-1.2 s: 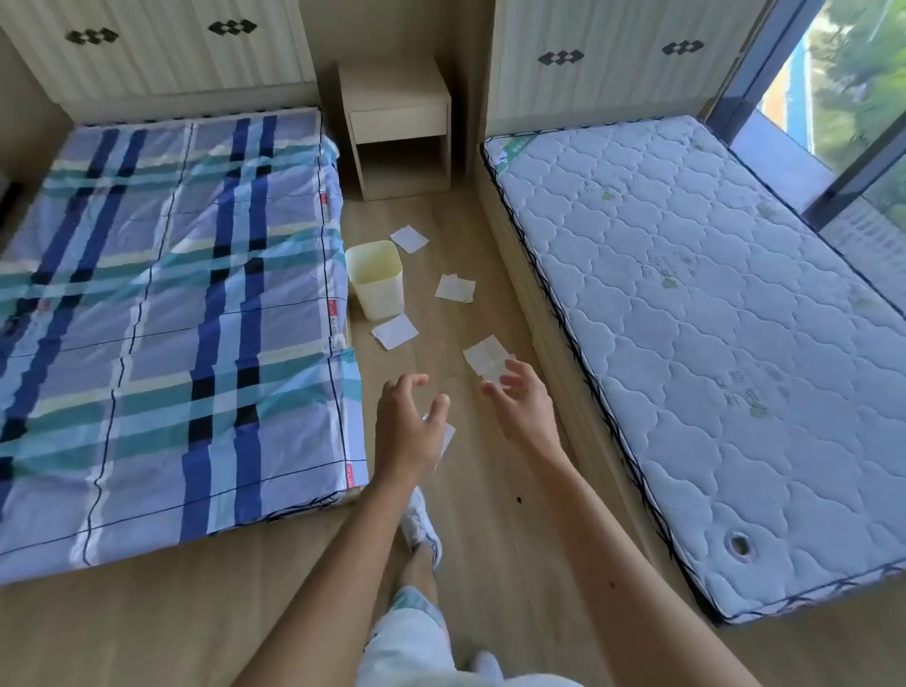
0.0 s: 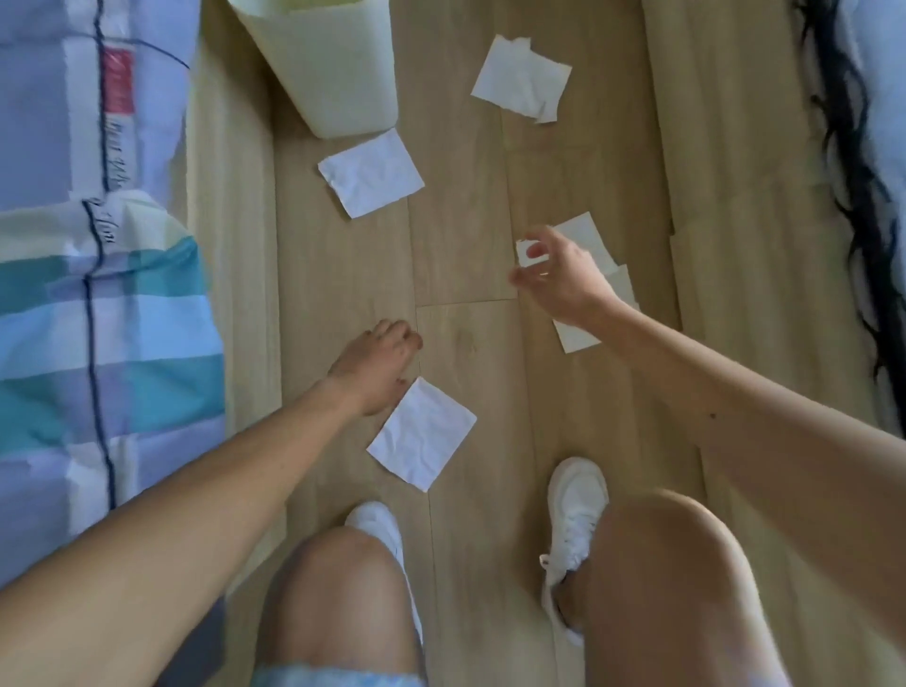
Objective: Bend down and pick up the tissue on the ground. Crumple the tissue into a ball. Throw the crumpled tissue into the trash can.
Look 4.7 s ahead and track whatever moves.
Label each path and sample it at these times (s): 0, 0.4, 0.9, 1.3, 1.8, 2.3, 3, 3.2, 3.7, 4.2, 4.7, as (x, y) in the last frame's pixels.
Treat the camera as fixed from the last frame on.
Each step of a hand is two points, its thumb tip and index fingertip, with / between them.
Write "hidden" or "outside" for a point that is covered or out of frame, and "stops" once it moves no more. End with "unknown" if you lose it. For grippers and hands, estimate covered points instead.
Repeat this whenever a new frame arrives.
white square tissue: (422, 433) (422, 433) (454, 389) (472, 175) (419, 141) (412, 187) (476, 88) (482, 79) (464, 57) (473, 87) (490, 17)
long double-sheet tissue: (578, 280) (578, 280) (575, 298) (594, 273) (581, 149) (534, 93) (529, 89) (506, 63) hidden hidden hidden
left hand: (400, 376)/(415, 346) (415, 447)/(440, 410) (429, 376)/(444, 379) (460, 143)/(452, 149) (397, 110)/(389, 117) (385, 200)/(396, 183) (454, 87)/(452, 76) (473, 71)/(458, 42) (458, 44)/(454, 30) (469, 69)/(457, 54) outside
right hand: (509, 270)/(527, 233) (568, 287)/(565, 249) (575, 298)/(558, 277) (579, 243)/(564, 244) (577, 113)/(558, 120) (539, 75)/(528, 77) (518, 82)/(510, 85) (496, 52)/(492, 47) outside outside outside

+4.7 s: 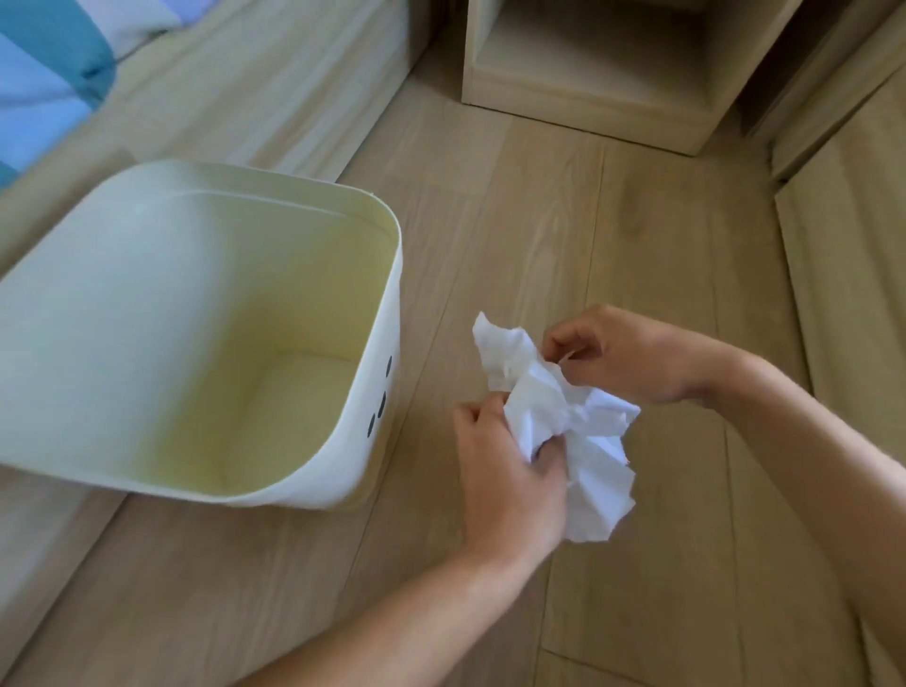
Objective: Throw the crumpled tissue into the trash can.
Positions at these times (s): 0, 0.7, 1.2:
white square tissue: (569, 446) (192, 101) (227, 381)
left hand: (558, 432)/(550, 409) outside (104, 282)/(67, 184)
right hand: (558, 371)/(551, 386) (129, 108)/(122, 4) (213, 329)/(225, 251)

